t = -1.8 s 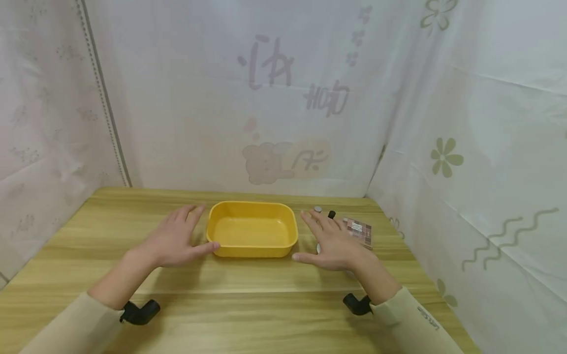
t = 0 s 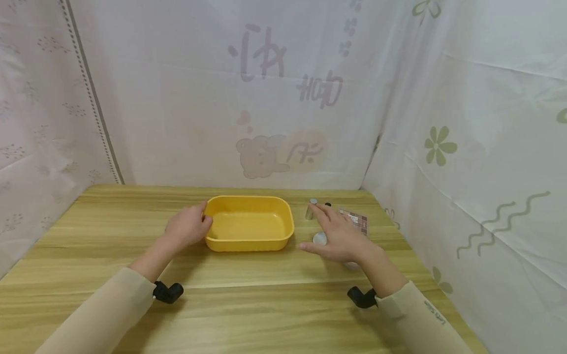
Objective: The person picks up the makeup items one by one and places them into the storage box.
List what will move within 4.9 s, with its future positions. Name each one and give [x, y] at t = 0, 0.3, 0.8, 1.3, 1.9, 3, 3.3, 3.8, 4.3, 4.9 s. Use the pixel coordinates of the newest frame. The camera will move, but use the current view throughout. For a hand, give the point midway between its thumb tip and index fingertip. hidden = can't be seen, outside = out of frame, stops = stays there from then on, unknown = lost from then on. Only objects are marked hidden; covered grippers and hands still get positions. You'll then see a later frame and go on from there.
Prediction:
right hand: [315, 223] [327, 213] [340, 208] [347, 210] [350, 214] [354, 247] [353, 253] [354, 258] stops

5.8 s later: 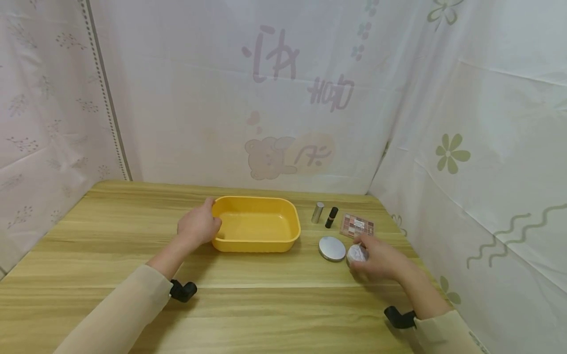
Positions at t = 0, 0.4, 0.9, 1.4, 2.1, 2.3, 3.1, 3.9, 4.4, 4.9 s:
small white round cosmetic jar: [358, 256] [355, 248] [347, 237] [334, 228] [318, 219] [315, 216] [295, 211] [280, 218] [274, 222] [270, 225]
right hand: [362, 256] [359, 249] [348, 238] [338, 229] [322, 218] [319, 215] [299, 211] [284, 218] [279, 223] [275, 226]

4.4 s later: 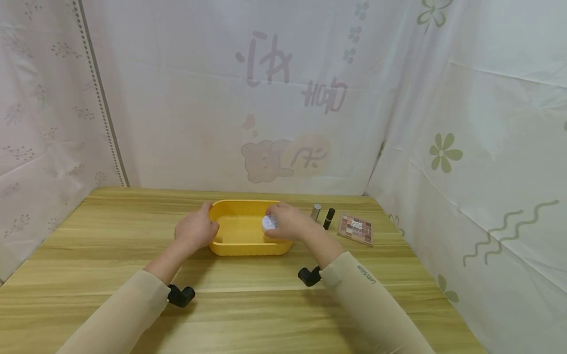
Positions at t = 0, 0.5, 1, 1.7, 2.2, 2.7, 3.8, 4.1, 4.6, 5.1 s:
small white round cosmetic jar: [270, 224] [267, 228] [262, 231] stops
right hand: [275, 225] [272, 228] [267, 231] [267, 233] [267, 233] [269, 233] [271, 228] [274, 226] [279, 223] [287, 220]

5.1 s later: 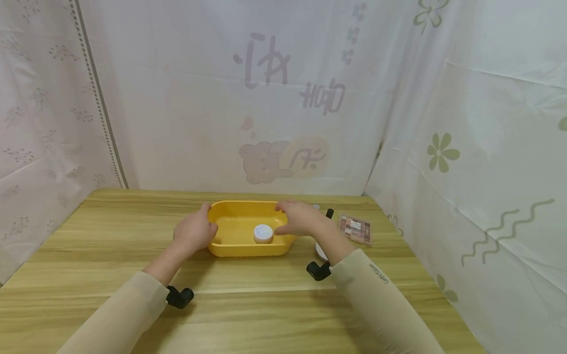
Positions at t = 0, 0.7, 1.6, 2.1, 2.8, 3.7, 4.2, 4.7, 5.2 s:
round silver compact: [327, 251] [327, 251] [327, 251] [327, 251] [327, 251] [328, 250] [327, 248] [324, 243] [319, 233]
right hand: [285, 221] [307, 220] [321, 232] [326, 238] [332, 243] [336, 253] [335, 250] [333, 243] [328, 234]

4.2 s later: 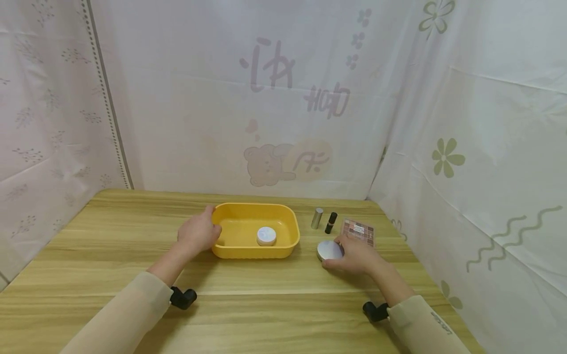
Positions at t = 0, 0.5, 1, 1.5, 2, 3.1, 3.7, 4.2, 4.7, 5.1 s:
round silver compact: [330, 252] [328, 246] [322, 236] [318, 231] [310, 223] [285, 215] [274, 215] [267, 216] [255, 220] [248, 223]
right hand: [338, 254] [336, 247] [331, 237] [327, 234] [319, 225] [294, 218] [283, 218] [277, 220] [266, 223] [259, 226]

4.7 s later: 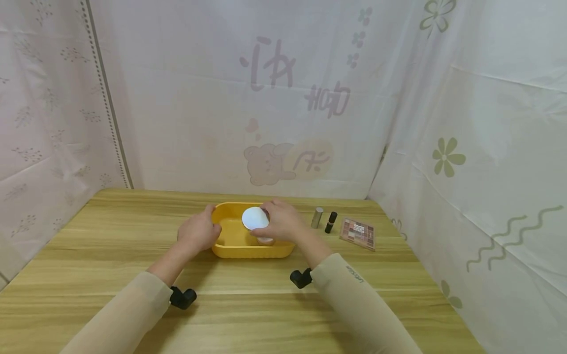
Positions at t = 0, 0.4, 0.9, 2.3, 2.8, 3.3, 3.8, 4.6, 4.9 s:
round silver compact: [255, 219] [248, 223] [242, 228] [239, 236] stops
right hand: [266, 222] [259, 226] [253, 231] [252, 240] [253, 241] [251, 234] [254, 230] [268, 219] [275, 219]

